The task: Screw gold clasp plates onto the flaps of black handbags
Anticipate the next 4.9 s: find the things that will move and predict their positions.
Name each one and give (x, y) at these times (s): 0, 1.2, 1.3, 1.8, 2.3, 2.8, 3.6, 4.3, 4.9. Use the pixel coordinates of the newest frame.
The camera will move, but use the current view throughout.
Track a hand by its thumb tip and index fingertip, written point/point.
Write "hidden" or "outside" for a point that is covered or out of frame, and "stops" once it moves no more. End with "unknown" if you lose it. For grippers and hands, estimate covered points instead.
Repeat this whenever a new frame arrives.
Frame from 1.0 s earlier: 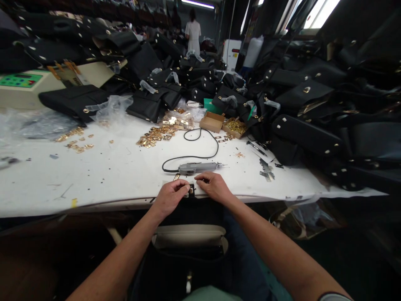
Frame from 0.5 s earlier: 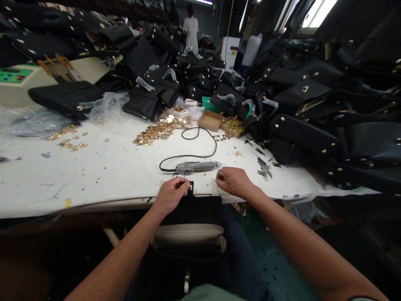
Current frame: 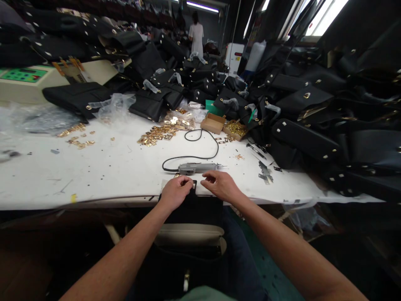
left hand: (193, 182)/(193, 186) (194, 181)/(194, 185) (193, 181)/(194, 183) (193, 194)/(194, 194) stops
right hand: (204, 182)/(203, 177) (199, 183)/(195, 182) (198, 183)/(194, 182) (198, 182)/(193, 182) (199, 181)/(195, 181) (197, 187)/(195, 182) stops

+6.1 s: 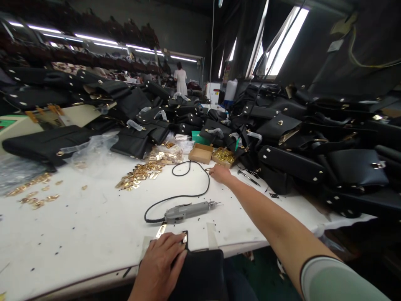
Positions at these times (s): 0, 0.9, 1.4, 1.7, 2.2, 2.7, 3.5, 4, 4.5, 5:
black handbag with beige lining: (194, 286) outside outside outside outside outside (200, 285) (204, 283) (204, 285) outside
grey electric screwdriver: (188, 211) (188, 211) (188, 211) (188, 211) (188, 211) (188, 211) (219, 170) (244, 162) (238, 163) (216, 192)
thin gold backing plate: (208, 171) (186, 240) (187, 243) (187, 243) (187, 240) (186, 239) (187, 235) (187, 235) (188, 235) (187, 239)
left hand: (182, 250)/(187, 251) (184, 253)/(188, 251) (184, 253)/(189, 246) (183, 253)/(189, 247) (183, 253)/(189, 245) (183, 254)/(189, 246) (187, 258)/(190, 241) (188, 259)/(190, 241) (189, 258)/(190, 241) (190, 256)/(191, 246)
right hand: (211, 174)/(210, 173) (187, 236)/(186, 232) (185, 236)/(184, 236) (187, 235)/(183, 236) (190, 231)/(188, 236) (190, 233)/(188, 237) (219, 172)/(216, 170) (235, 158)/(237, 163) (229, 160)/(231, 165) (206, 189)/(207, 193)

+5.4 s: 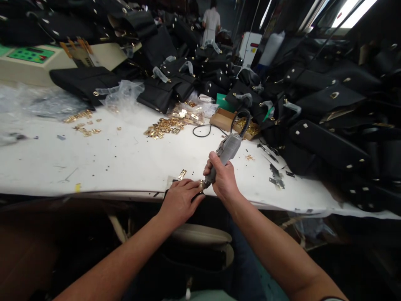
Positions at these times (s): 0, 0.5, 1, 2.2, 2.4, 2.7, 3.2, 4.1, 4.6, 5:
grey electric screwdriver: (222, 157) (221, 158) (221, 157) (221, 152) (218, 152) (212, 153) (208, 151) (213, 150) stops
right hand: (212, 153)/(211, 161) (210, 153)/(209, 162) (210, 153)/(209, 161) (208, 150)/(207, 159) (203, 151)/(203, 160) (197, 153)/(198, 161) (192, 154)/(196, 161) (198, 151)/(200, 159) (200, 151)/(200, 158) (199, 152)/(202, 161)

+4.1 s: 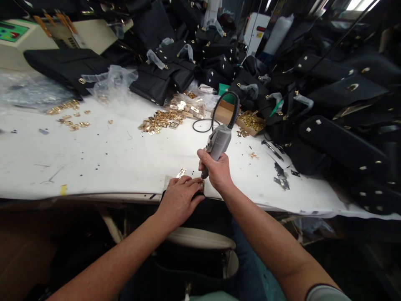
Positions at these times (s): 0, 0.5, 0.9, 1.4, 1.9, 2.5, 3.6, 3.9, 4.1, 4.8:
grey electric screwdriver: (216, 149) (218, 148) (219, 150) (213, 153) (227, 148) (225, 149) (230, 161) stops
right hand: (199, 151)/(201, 159) (201, 151)/(201, 158) (200, 152)/(203, 162) (196, 157)/(201, 165) (210, 145)/(209, 155) (210, 146)/(209, 156) (216, 155)/(214, 167) (213, 156)/(212, 169) (213, 157)/(211, 169) (213, 156)/(211, 166)

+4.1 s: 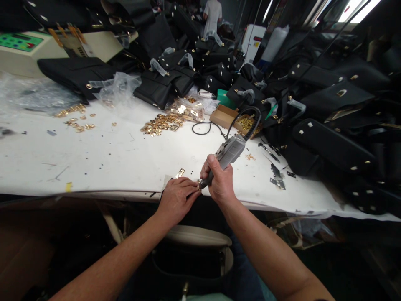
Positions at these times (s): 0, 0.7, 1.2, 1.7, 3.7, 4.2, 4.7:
black handbag with beige lining: (193, 243) (193, 243) (194, 242) (195, 241) (348, 228) hidden hidden
grey electric screwdriver: (223, 159) (224, 158) (218, 160) (199, 162) (203, 160) stops
left hand: (200, 192)/(202, 192) (200, 192)/(202, 189) (200, 192)/(199, 192) (200, 190)/(199, 184) unknown
right hand: (209, 155)/(208, 167) (210, 155)/(208, 165) (200, 161)/(203, 173) (184, 172)/(193, 177) outside (299, 158)/(290, 155) (217, 199)/(214, 200)

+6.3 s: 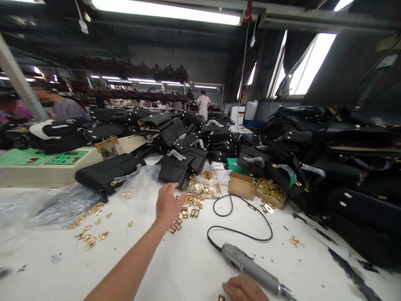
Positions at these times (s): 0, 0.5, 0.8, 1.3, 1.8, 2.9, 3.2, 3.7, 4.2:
black handbag with flap: (174, 170) (174, 163) (157, 166) outside outside outside hidden outside outside
gold clasp plate: (221, 298) (221, 298) (221, 298) (221, 298) (221, 298) outside outside outside outside
left hand: (183, 192)/(178, 185) (175, 170)/(171, 168) (156, 165)/(152, 168) outside outside outside outside outside outside

